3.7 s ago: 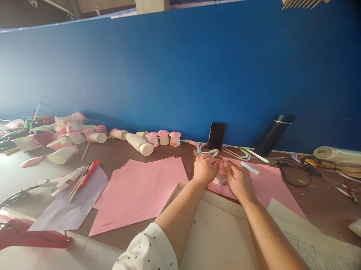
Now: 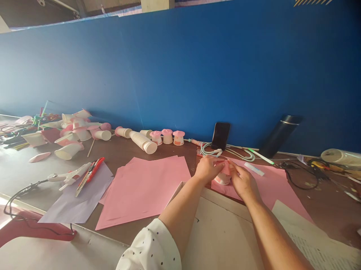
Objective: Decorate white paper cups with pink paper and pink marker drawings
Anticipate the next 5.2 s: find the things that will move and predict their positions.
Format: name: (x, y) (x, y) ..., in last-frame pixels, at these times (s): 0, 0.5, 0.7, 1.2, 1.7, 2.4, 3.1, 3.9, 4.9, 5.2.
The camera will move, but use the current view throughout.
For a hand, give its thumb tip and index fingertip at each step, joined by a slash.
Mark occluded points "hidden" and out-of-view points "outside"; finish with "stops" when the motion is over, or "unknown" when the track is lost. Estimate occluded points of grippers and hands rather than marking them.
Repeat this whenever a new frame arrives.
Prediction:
white paper cup with pink paper top: (224, 174) (224, 173) (224, 173) (225, 174) (226, 175) (225, 175) (225, 175) (225, 171) (221, 162) (222, 162)
right hand: (230, 164)/(227, 160) (237, 162)/(235, 157) (241, 162)/(238, 157) (231, 165)/(228, 160) stops

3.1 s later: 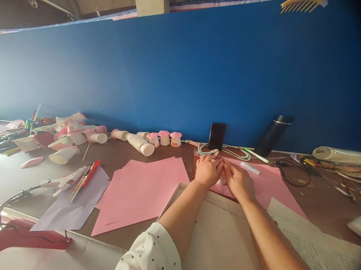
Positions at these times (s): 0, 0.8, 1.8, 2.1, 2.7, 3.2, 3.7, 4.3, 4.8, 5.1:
white paper cup with pink paper top: (222, 175) (222, 171) (217, 162) (219, 162) (222, 164) (222, 164) (216, 160) (205, 155) (184, 150) (176, 148)
left hand: (223, 163)/(224, 160) (225, 180)/(217, 163) unknown

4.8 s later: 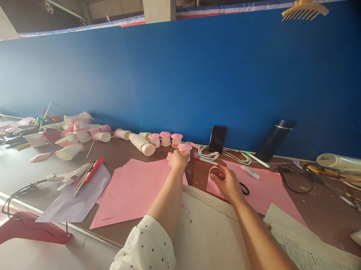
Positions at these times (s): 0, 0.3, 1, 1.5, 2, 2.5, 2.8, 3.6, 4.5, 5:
white paper cup with pink paper top: (184, 151) (176, 149) (171, 148) (167, 146) stops
white glue stick: (250, 173) (250, 173) (250, 173) (250, 173) (250, 173) (250, 173) (249, 171) (248, 174) (242, 166) (239, 162)
left hand: (188, 154)/(180, 153) (178, 153)/(170, 151) (184, 161)/(179, 154) (181, 162)/(173, 151) (180, 163)/(173, 152) (185, 159)/(183, 156) (188, 160)/(186, 157) (193, 164)/(191, 161) (196, 162)/(197, 161) (214, 178)/(206, 172)
right hand: (212, 173)/(218, 165) (209, 173)/(214, 166) (210, 174)/(212, 168) (210, 174)/(212, 169) (210, 174)/(212, 170) (233, 169)/(231, 166) (254, 172)/(258, 165) (247, 176)/(250, 175) (245, 166)/(243, 167) (240, 164)/(239, 169)

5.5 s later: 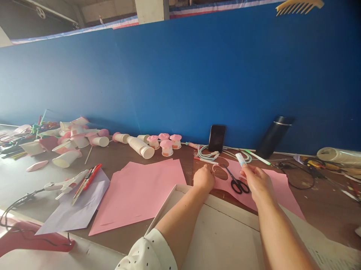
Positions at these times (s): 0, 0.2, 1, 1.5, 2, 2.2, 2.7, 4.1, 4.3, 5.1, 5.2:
white glue stick: (242, 161) (232, 166) (278, 183) (274, 185) (256, 171) (252, 163) stops
black-handled scissors: (236, 181) (236, 181) (236, 181) (236, 181) (236, 181) (236, 181) (220, 178) (208, 174) (208, 174) (232, 163) (235, 161)
pink paper sheet with circular cutouts: (250, 191) (246, 191) (244, 185) (243, 185) (241, 186) (240, 185) (242, 175) (244, 177) (244, 177) (231, 186) (231, 186)
white and pink marker: (207, 160) (207, 160) (207, 160) (207, 160) (207, 160) (207, 160) (207, 160) (207, 160) (207, 160) (193, 156) (193, 156)
left hand: (212, 172)/(211, 172) (210, 171)/(208, 170) (203, 172)/(203, 170) (204, 172)/(203, 169) (204, 172)/(203, 169) (204, 172)/(203, 169) (204, 172)/(204, 169) (209, 172)/(207, 168) (206, 172)/(203, 162) (198, 165)/(195, 158) (197, 166)/(194, 158)
right hand: (242, 163)/(242, 166) (233, 170)/(236, 174) (275, 181)/(278, 179) (279, 179)/(276, 178) (254, 174)/(254, 169) (246, 168)/(248, 168) (225, 180)/(230, 175) (218, 180)/(214, 173) (219, 180)/(215, 170) unknown

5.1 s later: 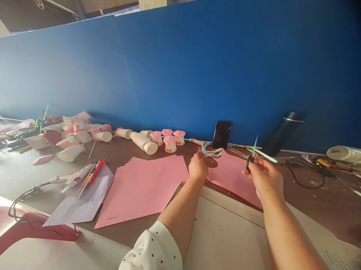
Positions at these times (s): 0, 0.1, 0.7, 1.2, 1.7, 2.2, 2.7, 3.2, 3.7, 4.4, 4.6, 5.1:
black-handled scissors: (247, 159) (251, 158) (244, 163) (239, 166) (240, 166) (243, 164) (248, 173) hidden hidden (249, 179) stops
white and pink marker: (198, 152) (198, 152) (195, 158) stops
left hand: (202, 162)/(199, 155) (201, 162)/(198, 154) (204, 170)/(203, 166) (200, 175)/(198, 171) (201, 178)/(198, 173) (203, 180)/(200, 173) (204, 179)/(200, 170) (199, 172)/(198, 168) unknown

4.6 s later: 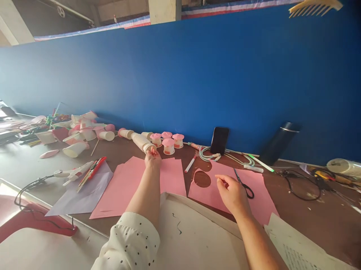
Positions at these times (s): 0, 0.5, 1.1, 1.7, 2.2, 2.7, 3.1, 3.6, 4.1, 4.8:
plain white paper cup: (150, 149) (150, 149) (149, 148) (154, 148) (150, 151) (151, 151) (154, 153) (195, 155) (225, 171) (285, 176)
left hand: (148, 150)/(149, 148) (149, 147)/(149, 145) (149, 148)/(148, 147) (152, 146)/(152, 146) (149, 149)/(149, 149) (151, 149)/(151, 151) (151, 151)/(151, 152) (194, 160)/(192, 162) (218, 176)/(214, 181) (220, 209)/(224, 194)
right hand: (220, 179)/(215, 176) (218, 180)/(215, 178) (218, 180)/(214, 178) (218, 180)/(213, 178) (217, 180)/(213, 179) (216, 180)/(212, 179) (214, 181)/(210, 179) (219, 173)/(217, 172) (222, 172)/(220, 169) (273, 170)/(279, 165)

